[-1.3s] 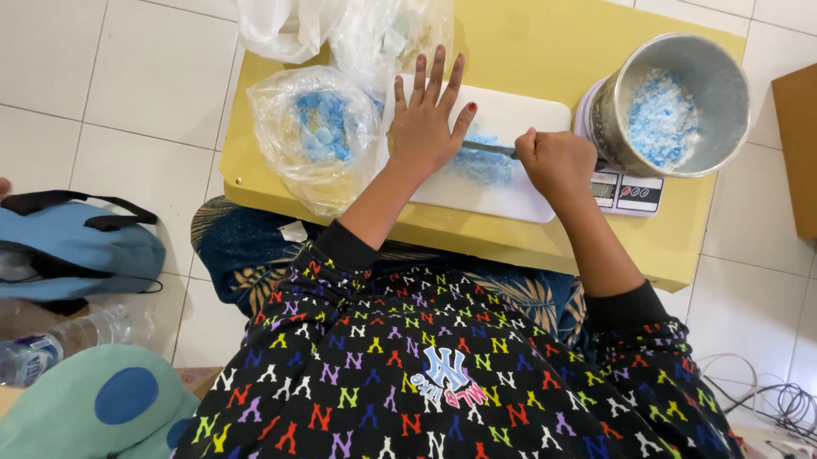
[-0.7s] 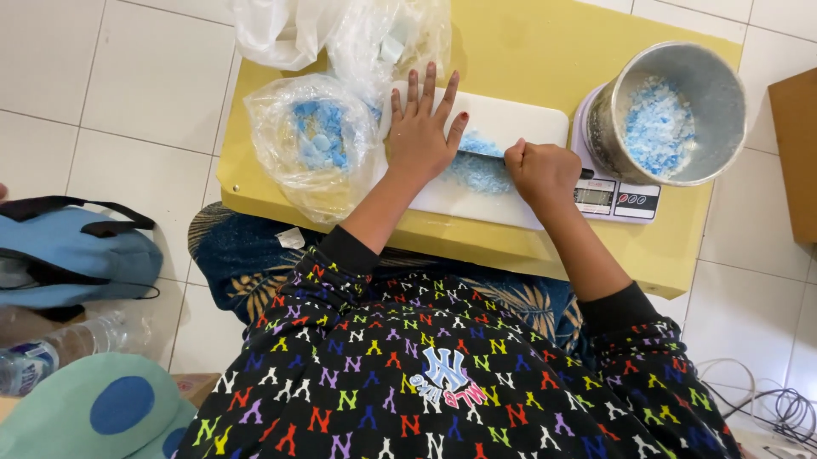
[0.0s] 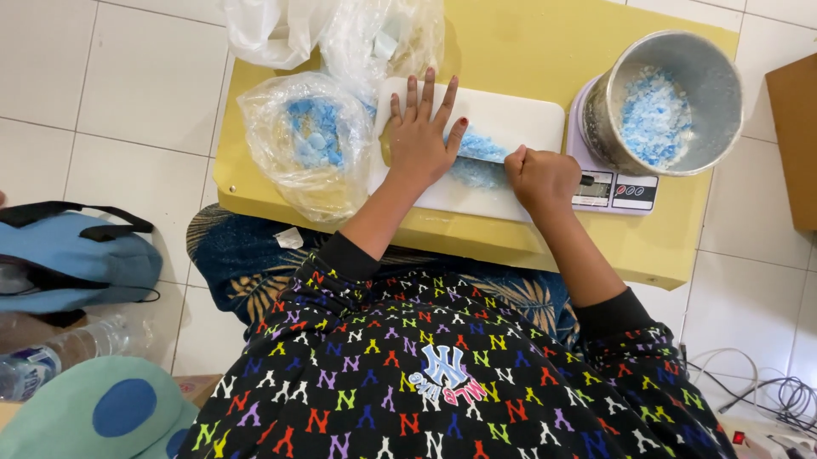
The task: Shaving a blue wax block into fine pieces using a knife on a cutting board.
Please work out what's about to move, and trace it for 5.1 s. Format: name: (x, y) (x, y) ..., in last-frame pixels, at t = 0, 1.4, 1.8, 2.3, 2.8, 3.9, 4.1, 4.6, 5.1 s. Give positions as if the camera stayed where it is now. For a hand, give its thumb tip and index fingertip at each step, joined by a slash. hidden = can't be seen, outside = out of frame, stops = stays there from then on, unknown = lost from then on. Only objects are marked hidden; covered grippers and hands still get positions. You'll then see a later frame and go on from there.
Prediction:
black-handled kitchen knife: (490, 162) (492, 120) (490, 140) (488, 150) (491, 155) (485, 163) (483, 164) (485, 148) (485, 150)
left hand: (465, 120)/(454, 78) (469, 78)/(460, 32) (468, 100)/(458, 60) (467, 110)/(455, 68) (469, 109)/(458, 66) (462, 114)/(446, 69) (458, 115)/(444, 71) (453, 103)/(435, 60) (457, 102)/(440, 58)
right hand: (524, 149)/(530, 180) (526, 99)/(534, 138) (520, 121)/(531, 157) (520, 134)/(526, 169) (520, 135)/(530, 176) (515, 144)/(525, 183) (513, 146)/(519, 180) (513, 125)/(527, 164) (513, 129)/(527, 165)

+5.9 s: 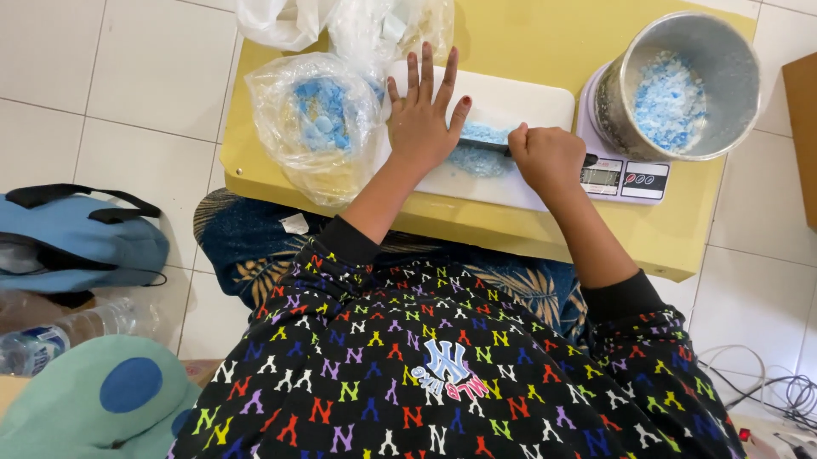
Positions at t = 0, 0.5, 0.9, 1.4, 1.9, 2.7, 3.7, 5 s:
left hand: (468, 99)/(454, 52) (469, 114)/(457, 69) (470, 105)/(458, 61) (467, 102)/(454, 58) (473, 97)/(460, 48) (466, 102)/(452, 55) (459, 106)/(446, 61) (460, 93)/(442, 47)
right hand: (524, 126)/(536, 165) (522, 144)/(530, 174) (521, 136)/(533, 172) (523, 133)/(532, 170) (526, 126)/(539, 166) (523, 132)/(532, 174) (515, 138)/(527, 172) (517, 125)/(530, 165)

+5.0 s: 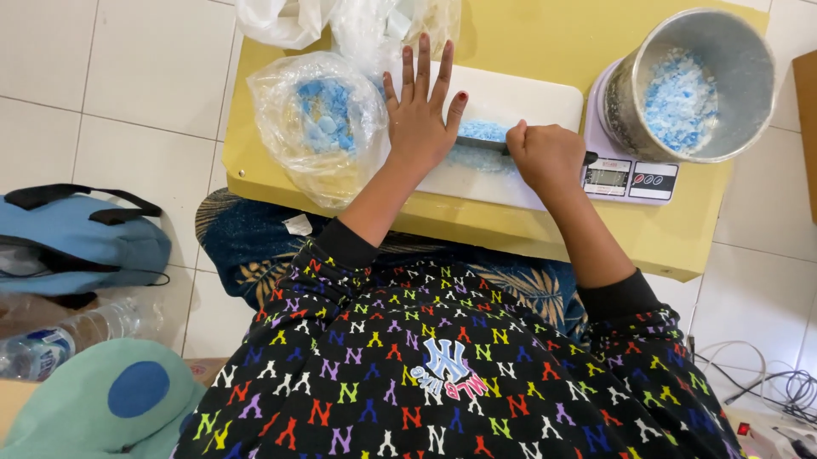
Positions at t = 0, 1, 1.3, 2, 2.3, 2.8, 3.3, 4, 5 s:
black-handled kitchen knife: (493, 145) (508, 142) (508, 139) (510, 134) (507, 135) (507, 135) (502, 142) stops
left hand: (466, 93)/(448, 46) (485, 84)/(471, 37) (482, 84)/(468, 39) (485, 78)/(471, 31) (482, 83)/(469, 38) (481, 76)/(465, 31) (477, 90)/(463, 46) stops
right hand: (523, 125)/(536, 165) (543, 123)/(553, 163) (542, 120)/(550, 159) (544, 114)/(553, 151) (542, 116)/(547, 153) (542, 114)/(552, 155) (535, 128)/(540, 162) stops

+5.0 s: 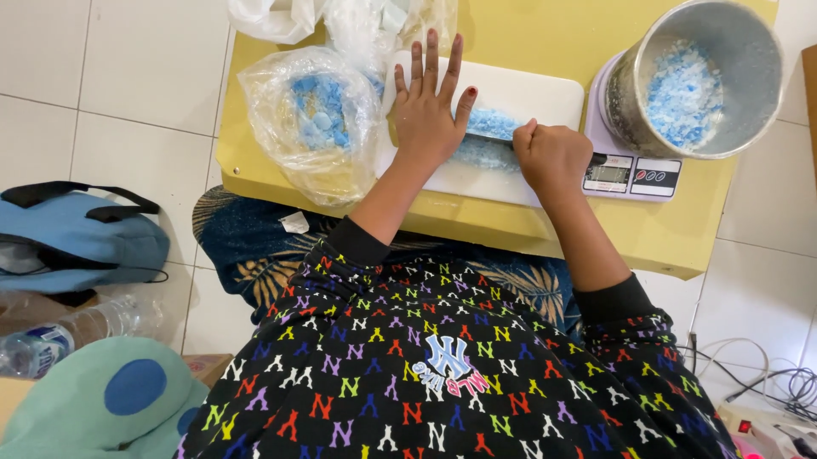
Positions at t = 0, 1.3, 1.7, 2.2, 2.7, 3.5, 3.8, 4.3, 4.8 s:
black-handled kitchen knife: (499, 140) (500, 133) (500, 132) (498, 131) (495, 142) (493, 148) (491, 146) (495, 159) (496, 156)
left hand: (475, 89)/(458, 41) (477, 79)/(457, 32) (477, 78)/(457, 29) (473, 75)/(455, 27) (470, 91)/(451, 43) (465, 96)/(445, 47) (466, 97)/(446, 48) (469, 109)/(452, 56) (467, 107)/(452, 54)
right hand: (533, 124)/(540, 161) (535, 116)/(542, 156) (535, 115)/(540, 154) (516, 110)/(537, 153) (525, 124)/(537, 164) (524, 127)/(536, 169) (524, 125)/(533, 163) (527, 138)/(536, 175) (528, 134)/(536, 171)

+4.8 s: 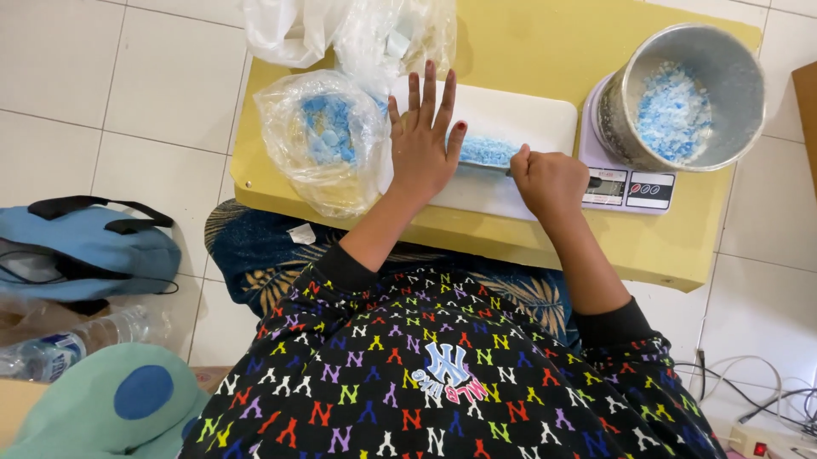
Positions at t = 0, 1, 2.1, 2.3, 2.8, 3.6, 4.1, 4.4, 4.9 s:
black-handled kitchen knife: (495, 168) (502, 163) (504, 154) (503, 155) (501, 147) (501, 147) (498, 138) (497, 140) (493, 151)
left hand: (466, 123)/(451, 74) (474, 115)/(459, 69) (476, 105)/(460, 61) (475, 106)/(459, 62) (468, 91)/(451, 50) (469, 96)/(452, 54) (463, 90)/(445, 47) (463, 91)/(445, 49) (458, 103)/(439, 59)
right hand: (526, 148)/(535, 183) (538, 143)/(547, 180) (539, 136)/(544, 173) (539, 136)/(543, 174) (533, 122)/(545, 165) (532, 125)/(541, 166) (529, 112)/(540, 153) (529, 115)/(537, 157) (525, 126)/(537, 169)

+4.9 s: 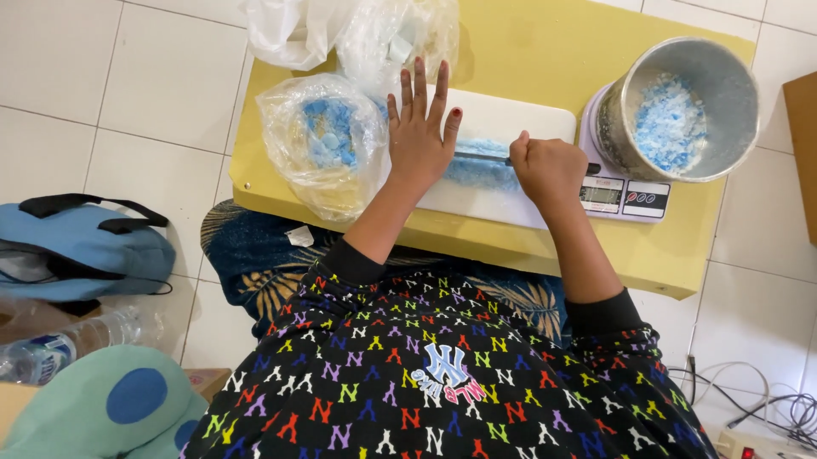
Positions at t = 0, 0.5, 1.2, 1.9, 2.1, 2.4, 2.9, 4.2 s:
black-handled kitchen knife: (494, 158) (486, 161) (493, 192) (496, 169) (496, 170) (500, 166) (496, 161) (534, 157)
left hand: (460, 111)/(443, 66) (453, 112)/(436, 70) (463, 149)/(456, 104) (467, 123)/(451, 78) (466, 125)/(451, 80) (469, 119)/(455, 74) (462, 112)/(444, 71) (410, 141)/(405, 106)
right hand: (525, 135)/(536, 177) (514, 139)/(524, 178) (526, 176)/(533, 206) (530, 149)/(537, 186) (531, 152)/(536, 189) (531, 146)/(540, 183) (530, 143)/(537, 180) (560, 174)/(560, 200)

